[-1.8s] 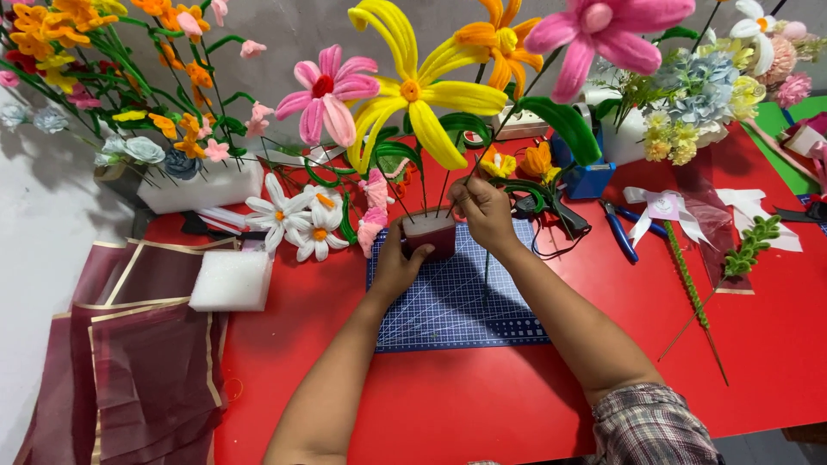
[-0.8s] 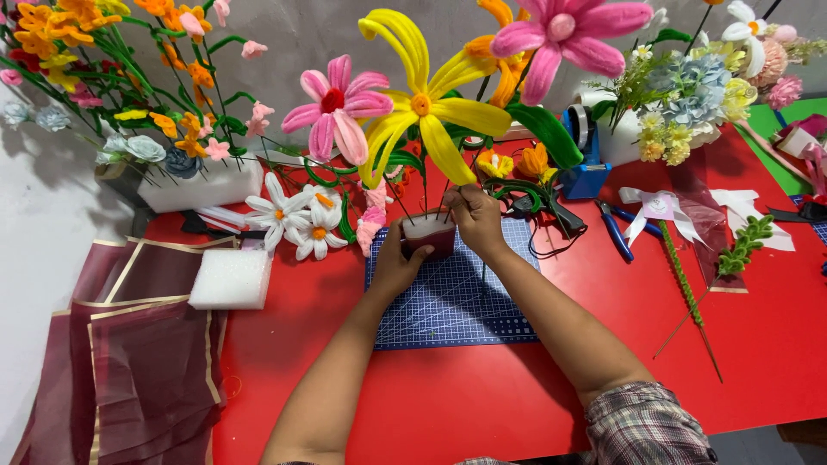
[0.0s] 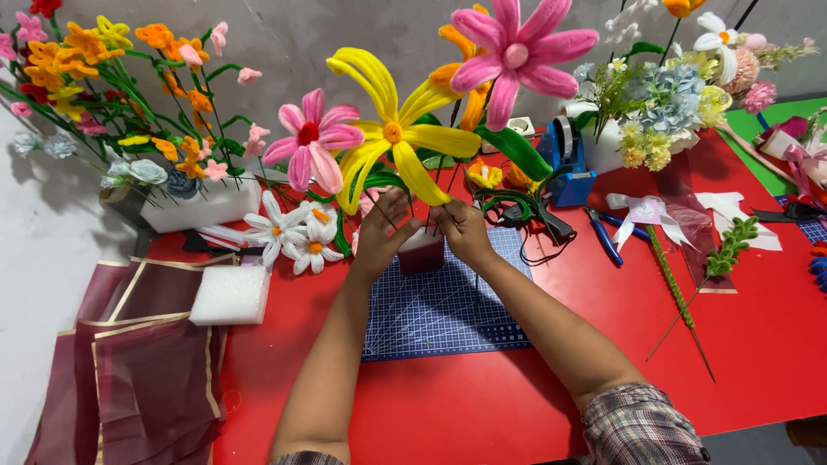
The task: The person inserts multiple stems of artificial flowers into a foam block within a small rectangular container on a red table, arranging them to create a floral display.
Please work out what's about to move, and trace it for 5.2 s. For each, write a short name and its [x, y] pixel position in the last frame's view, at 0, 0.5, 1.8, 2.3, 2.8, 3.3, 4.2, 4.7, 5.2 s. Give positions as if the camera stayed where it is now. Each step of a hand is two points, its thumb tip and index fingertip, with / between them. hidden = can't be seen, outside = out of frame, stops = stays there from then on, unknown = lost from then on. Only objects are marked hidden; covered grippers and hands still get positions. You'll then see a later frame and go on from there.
large pink flower with pale center: [516, 56] [559, 37] [505, 74] [492, 57] [499, 71] [520, 70] [527, 58] [483, 63] [493, 112]
large yellow pipe-cleaner lily: [393, 132] [353, 136] [380, 136] [382, 131] [359, 125] [370, 122] [390, 135] stops
left hand: [419, 222]/[402, 193] [417, 208]/[426, 193] [419, 211]/[429, 199] [422, 209]/[433, 190] [415, 208]/[422, 195] [418, 208]/[424, 192] [422, 265]/[373, 209] [426, 260]/[400, 230] [428, 262]/[401, 230]
right hand: [434, 206]/[434, 223] [442, 200]/[438, 217] [433, 209]/[436, 227] [446, 195]/[441, 201] [446, 202]/[440, 205] [441, 206]/[436, 205] [438, 205]/[432, 200] [428, 208]/[429, 212] [481, 183]/[509, 156]

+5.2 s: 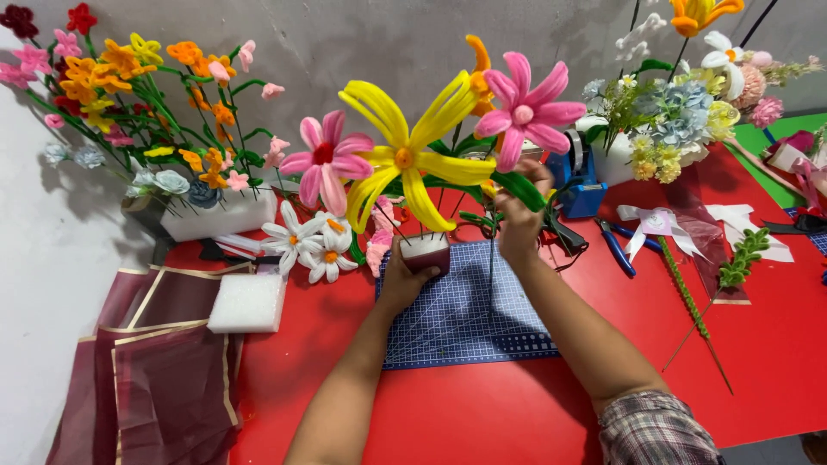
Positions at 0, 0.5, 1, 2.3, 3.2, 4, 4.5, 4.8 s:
large pink flower with pale center: [522, 115] [522, 115] [522, 115] [570, 130] [537, 60] [517, 97] [526, 104] [516, 109]
orange pipe-cleaner lily: [481, 81] [481, 81] [496, 91] [494, 81] [436, 116] [458, 103] stops
left hand: [443, 271]/[416, 240] [447, 271]/[424, 241] [450, 268]/[426, 241] [447, 267]/[424, 238] [444, 264]/[401, 230] [444, 264]/[418, 235] [439, 263]/[412, 232] [444, 264]/[412, 232]
right hand: [498, 194]/[525, 167] [577, 34]/[552, 5] [485, 66]/[470, 55] [547, 82]/[522, 80] [425, 129]/[469, 117] [523, 111]/[534, 87] [555, 131]/[574, 90] [459, 239]/[475, 198]

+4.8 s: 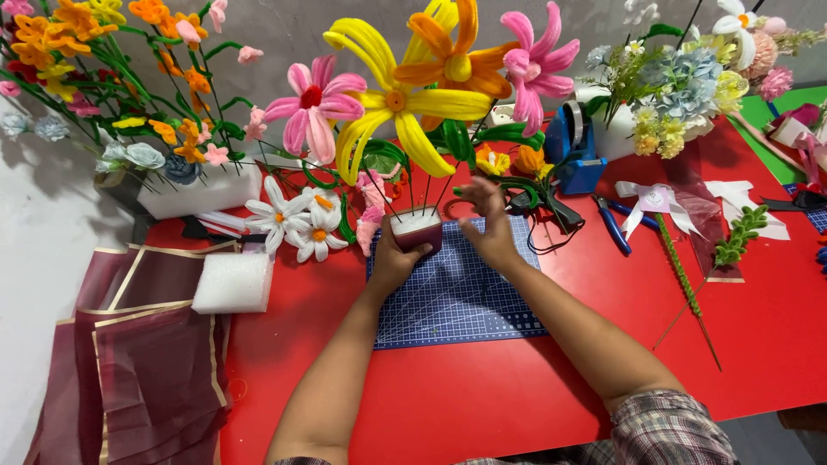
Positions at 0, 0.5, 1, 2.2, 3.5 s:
small maroon container with white foam: [416, 231] [420, 237] [418, 239] [421, 232] [433, 235]
large yellow pipe-cleaner lily: [395, 99] [395, 99] [336, 117] [412, 105] [412, 105]
left hand: [440, 246]/[407, 212] [409, 219]/[400, 189] [407, 205]/[407, 205] [438, 250]/[416, 220] unknown
right hand: [456, 220]/[474, 177] [416, 246]/[418, 204] [416, 244]/[419, 211] [443, 219]/[447, 180] [439, 245]/[443, 216]

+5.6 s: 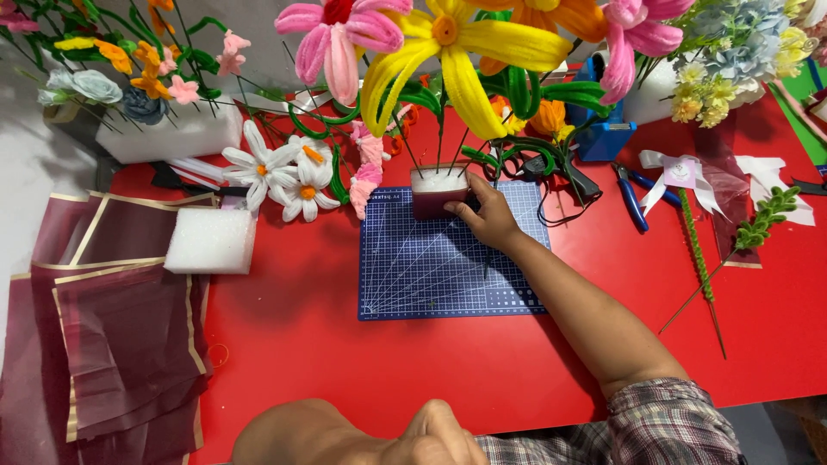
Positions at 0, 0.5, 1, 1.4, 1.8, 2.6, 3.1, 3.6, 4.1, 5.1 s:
pink calla lily with green leaf: [363, 187] [363, 187] [363, 187] [363, 187] [363, 187] [366, 156] [339, 189] [270, 98] [269, 47] [236, 16]
right hand: [447, 203]/[451, 183] [446, 202]/[451, 171] [444, 201]/[450, 170] [441, 196]/[448, 163] stops

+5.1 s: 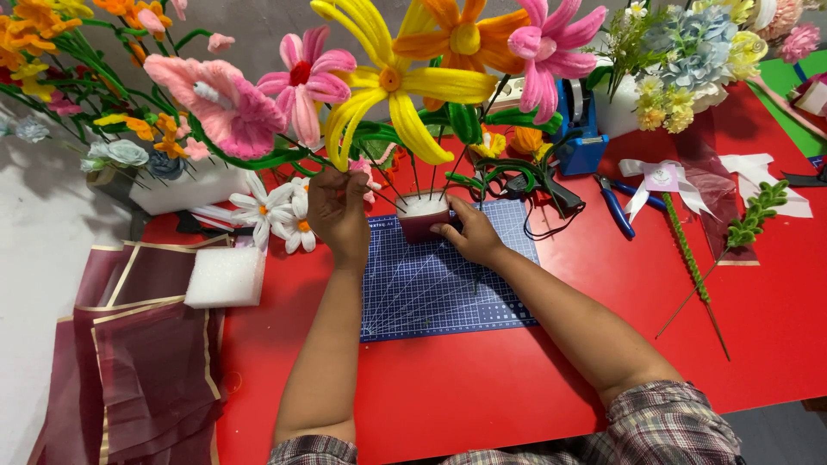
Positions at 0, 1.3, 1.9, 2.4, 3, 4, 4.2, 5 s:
pink calla lily with green leaf: [217, 103] [266, 133] [254, 111] [231, 108] [248, 120] [283, 88] [275, 119] [307, 145]
left hand: [360, 173]/[345, 181] [389, 187]/[381, 199] [381, 184]/[372, 197] [375, 182]/[366, 197] [402, 198]/[392, 201] [409, 196]/[401, 199] [397, 192]/[390, 194] [409, 197]/[402, 205]

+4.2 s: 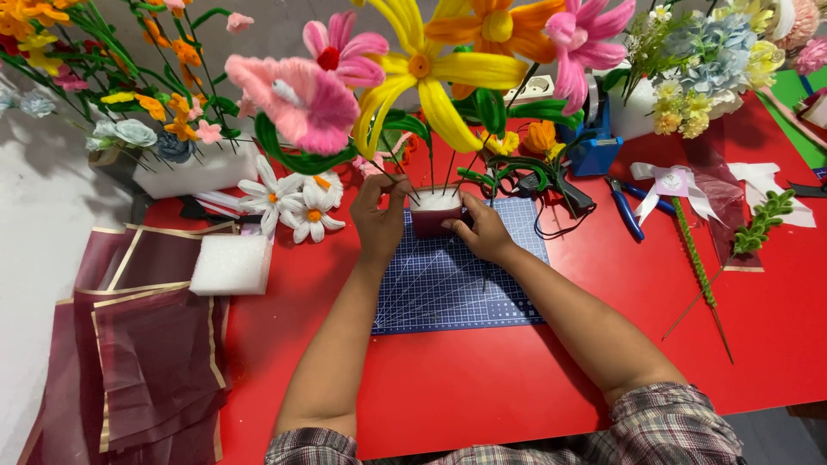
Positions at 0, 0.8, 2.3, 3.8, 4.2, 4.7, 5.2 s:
pink calla lily with green leaf: [295, 99] [324, 129] [345, 143] stops
left hand: [410, 182]/[403, 184] [421, 188]/[413, 197] [419, 188]/[413, 193] [394, 185]/[389, 185] [333, 171]/[336, 165] [374, 147]/[377, 131] [395, 147]/[399, 120]

